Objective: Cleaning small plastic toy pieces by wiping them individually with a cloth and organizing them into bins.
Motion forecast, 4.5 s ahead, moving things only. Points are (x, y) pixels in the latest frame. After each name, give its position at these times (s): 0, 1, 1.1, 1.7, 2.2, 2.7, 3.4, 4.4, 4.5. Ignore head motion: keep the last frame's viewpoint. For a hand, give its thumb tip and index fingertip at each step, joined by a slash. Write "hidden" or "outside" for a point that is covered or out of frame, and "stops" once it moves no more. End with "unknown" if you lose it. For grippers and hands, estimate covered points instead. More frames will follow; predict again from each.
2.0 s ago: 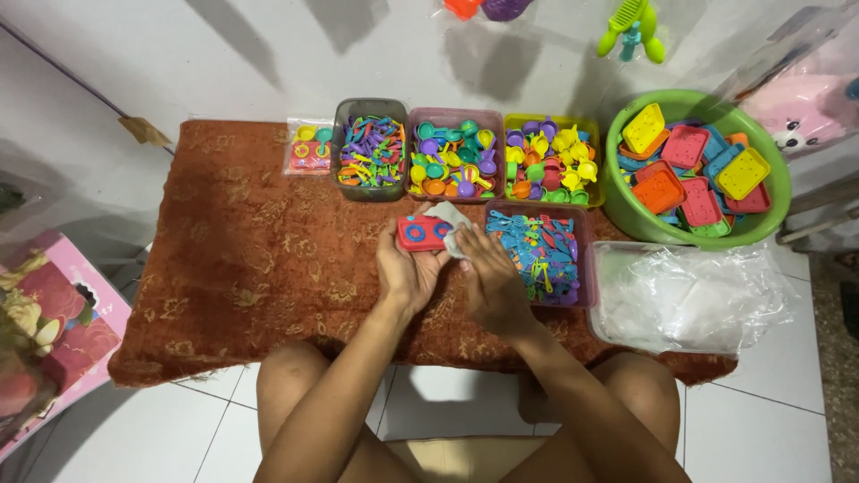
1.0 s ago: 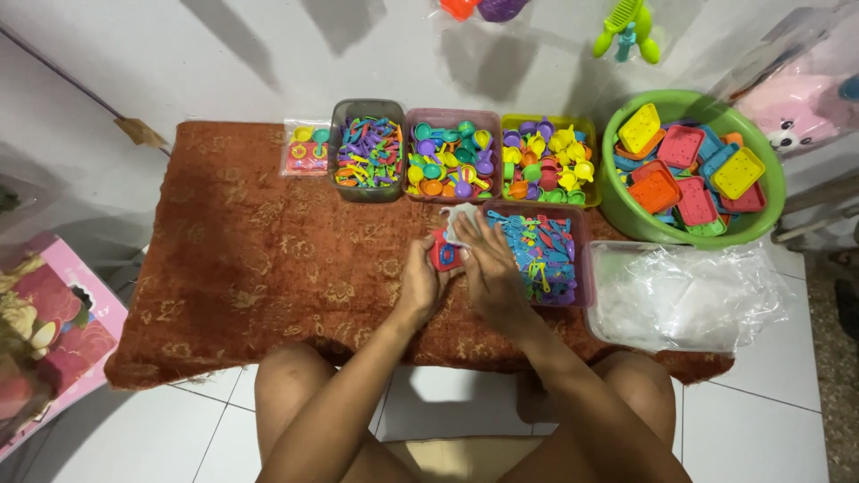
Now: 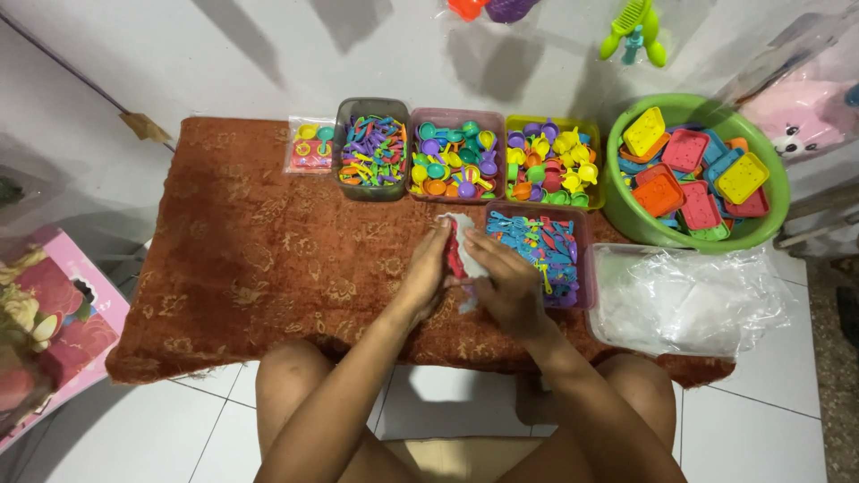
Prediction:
red toy stove: (455, 251) (454, 237) (459, 247) (439, 223) (451, 250) stops
white and purple cloth: (467, 250) (486, 254) (490, 256) (463, 258) (462, 221) (471, 238) (480, 235) (468, 250) (469, 249)
left hand: (446, 221)/(460, 234) (448, 226)/(446, 220) (458, 234)/(445, 210) (434, 220)/(424, 213) (447, 233)/(446, 212) (450, 236)/(458, 212) (443, 237)/(458, 219) stops
right hand: (474, 270)/(459, 243) (484, 246)/(481, 226) (486, 244)/(482, 229) (477, 247)/(472, 246) (468, 252)/(457, 246) (459, 257)/(464, 225) (470, 245)/(467, 240) (467, 251)/(460, 245) (462, 255)/(454, 243)

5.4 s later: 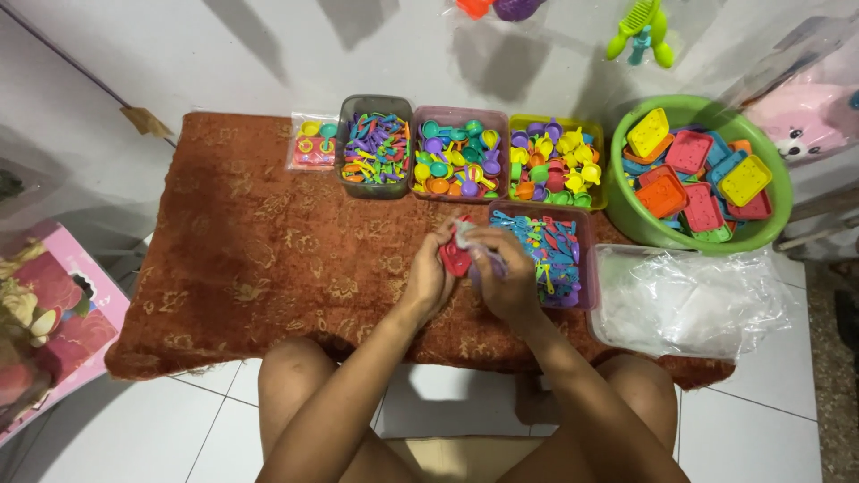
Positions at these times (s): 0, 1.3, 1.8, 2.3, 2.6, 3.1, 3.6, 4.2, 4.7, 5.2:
red toy stove: (456, 251) (447, 239) (441, 234) (445, 234) (446, 238) (444, 242) (445, 243) (452, 247) (456, 252) (453, 254)
white and purple cloth: (478, 247) (480, 267) (448, 256) (452, 267) (473, 279) (453, 268) (453, 261) (458, 277) stops
left hand: (446, 238)/(460, 210) (431, 217)/(456, 214) (408, 215)/(445, 198) (411, 215)/(449, 201) (412, 215)/(448, 202) (405, 214)/(448, 206) (410, 217)/(448, 209) (429, 226)/(455, 214) (438, 235)/(456, 219) (440, 241)/(455, 220)
right hand: (473, 246)/(466, 245) (511, 239)/(508, 231) (446, 277)/(433, 264) (462, 273)/(446, 266) (496, 249)/(486, 242) (454, 274)/(441, 262) (456, 264)/(445, 247) (464, 252)/(454, 236) (463, 252)/(452, 239) (472, 247)/(465, 238)

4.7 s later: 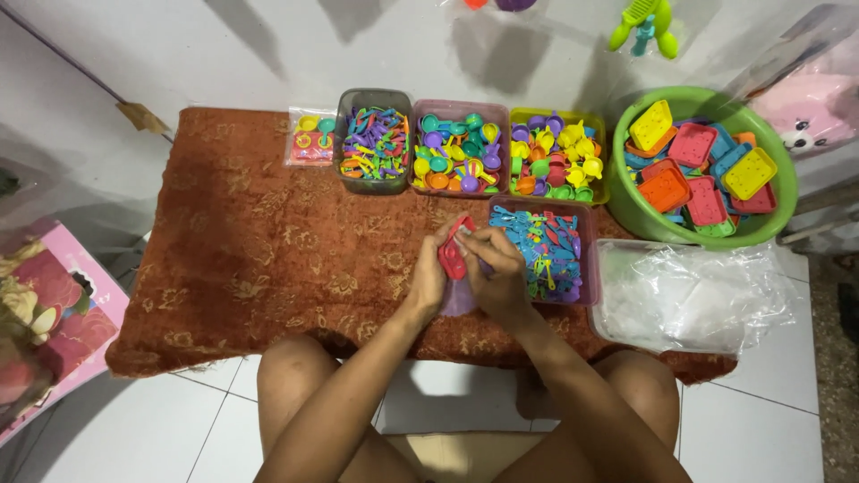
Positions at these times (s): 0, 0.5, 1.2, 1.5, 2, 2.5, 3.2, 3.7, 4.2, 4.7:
red toy stove: (455, 250) (452, 252) (450, 242) (447, 242) (462, 237) (464, 249) (470, 253) (471, 241) (467, 269) (479, 253)
white and purple cloth: (460, 278) (459, 275) (477, 262) (459, 259) (474, 265) (492, 264) (494, 249) (492, 284) (496, 266) (497, 272)
left hand: (437, 232)/(455, 217) (439, 239)/(454, 218) (436, 235)/(449, 207) (437, 235)/(452, 203) (457, 251)/(476, 214) (455, 250)/(477, 214) (459, 249)/(474, 214) (481, 256)/(481, 219) (471, 237)/(481, 250) (501, 284)/(489, 217)
right hand: (462, 249)/(451, 236) (471, 244)/(464, 235) (501, 230)/(490, 228) (469, 245)/(460, 242) (467, 251)/(480, 242) (474, 248)/(484, 239) (479, 244)/(479, 233) (477, 255)/(478, 250) (479, 247)/(482, 231) (488, 241)/(487, 238)

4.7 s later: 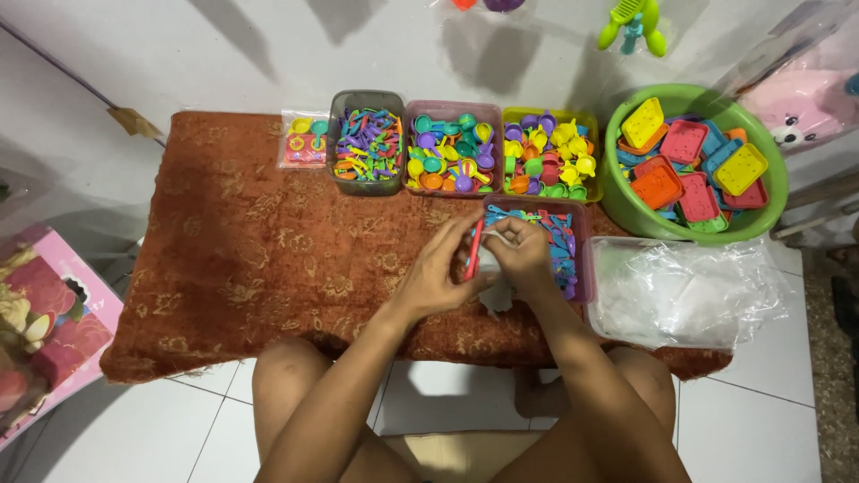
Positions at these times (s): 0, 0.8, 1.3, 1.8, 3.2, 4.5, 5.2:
red toy stove: (474, 250) (455, 255) (457, 258) (464, 261) (442, 232) (439, 247) (441, 249)
white and purple cloth: (493, 268) (485, 257) (478, 243) (480, 247) (482, 245) (459, 226) (461, 228)
left hand: (496, 280)/(483, 213) (452, 214)/(474, 251) (451, 211)/(473, 249) (468, 233)/(479, 233) (422, 208)/(443, 206) (429, 203)/(440, 208) (419, 208)/(456, 248)
right hand: (483, 237)/(482, 234) (473, 241)/(478, 241) (462, 243)/(478, 229) (478, 235)/(477, 235) (507, 219)/(514, 224) (466, 269)/(449, 240) (466, 269)/(451, 234)

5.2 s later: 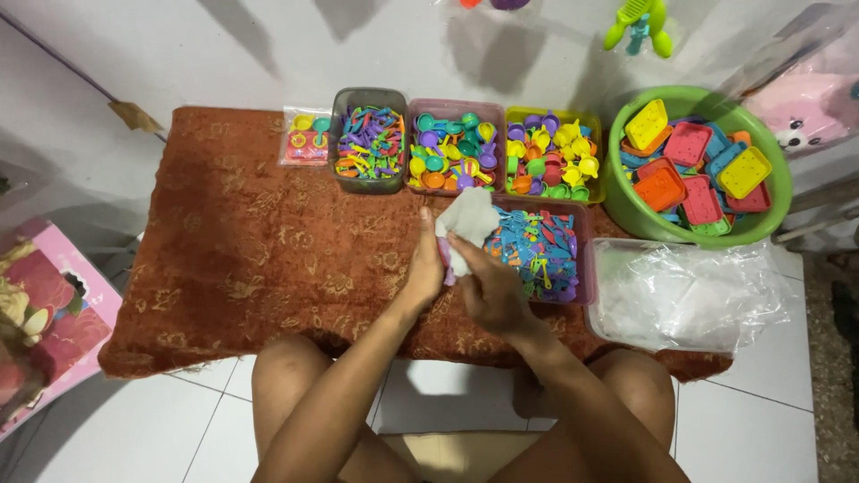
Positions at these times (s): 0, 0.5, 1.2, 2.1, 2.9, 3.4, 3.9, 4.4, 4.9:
red toy stove: (445, 248) (447, 249) (451, 244) (457, 243) (447, 236) (444, 235) (442, 234) (439, 240) (454, 218)
white and purple cloth: (466, 227) (466, 226) (474, 228) (473, 228) (479, 237) (465, 248) (468, 250) (456, 252) (464, 274)
left hand: (424, 206)/(460, 246) (436, 214)/(461, 233) (436, 204)/(468, 223) (431, 209)/(466, 228) (425, 212)/(459, 236) (419, 209)/(454, 208) (418, 210)/(458, 217) (417, 209)/(453, 208) (441, 219)/(461, 204)
right hand: (470, 268)/(456, 233) (474, 269)/(459, 229) (482, 250)/(471, 229) (497, 237)/(483, 221) (498, 237)/(486, 221) (490, 243)/(479, 232) (485, 247)/(473, 231) (475, 258)/(457, 243) (476, 254)/(460, 240)

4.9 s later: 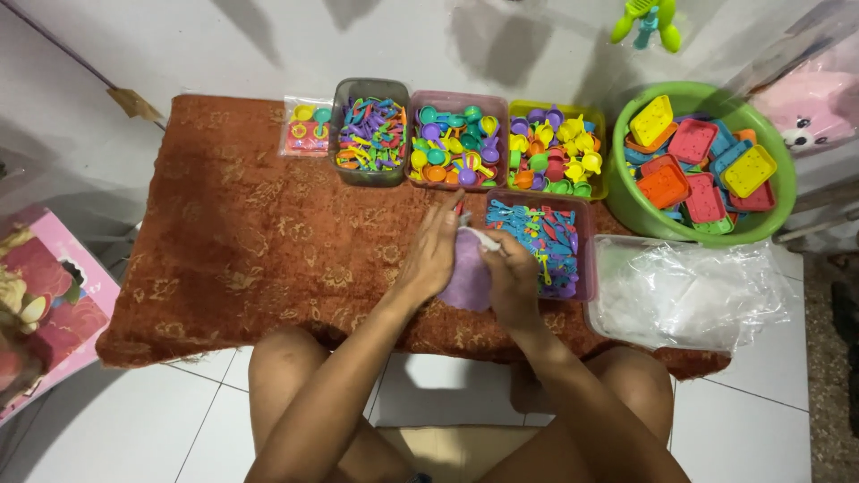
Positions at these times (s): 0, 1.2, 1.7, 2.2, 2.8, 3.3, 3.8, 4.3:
white and purple cloth: (468, 268) (471, 215) (470, 219) (477, 215) stops
left hand: (446, 213)/(467, 198) (435, 181)/(461, 188) (447, 202)/(460, 180) (476, 225)/(471, 190) (455, 210)/(463, 185) (448, 209)/(454, 181) (445, 209)/(453, 177) (414, 203)/(444, 184)
right hand: (481, 249)/(465, 234) (475, 257)/(454, 222) (476, 255)/(454, 222) (496, 245)/(480, 208) (488, 241)/(475, 204) (475, 256)/(457, 218) (482, 239)/(467, 204) (489, 240)/(476, 206)

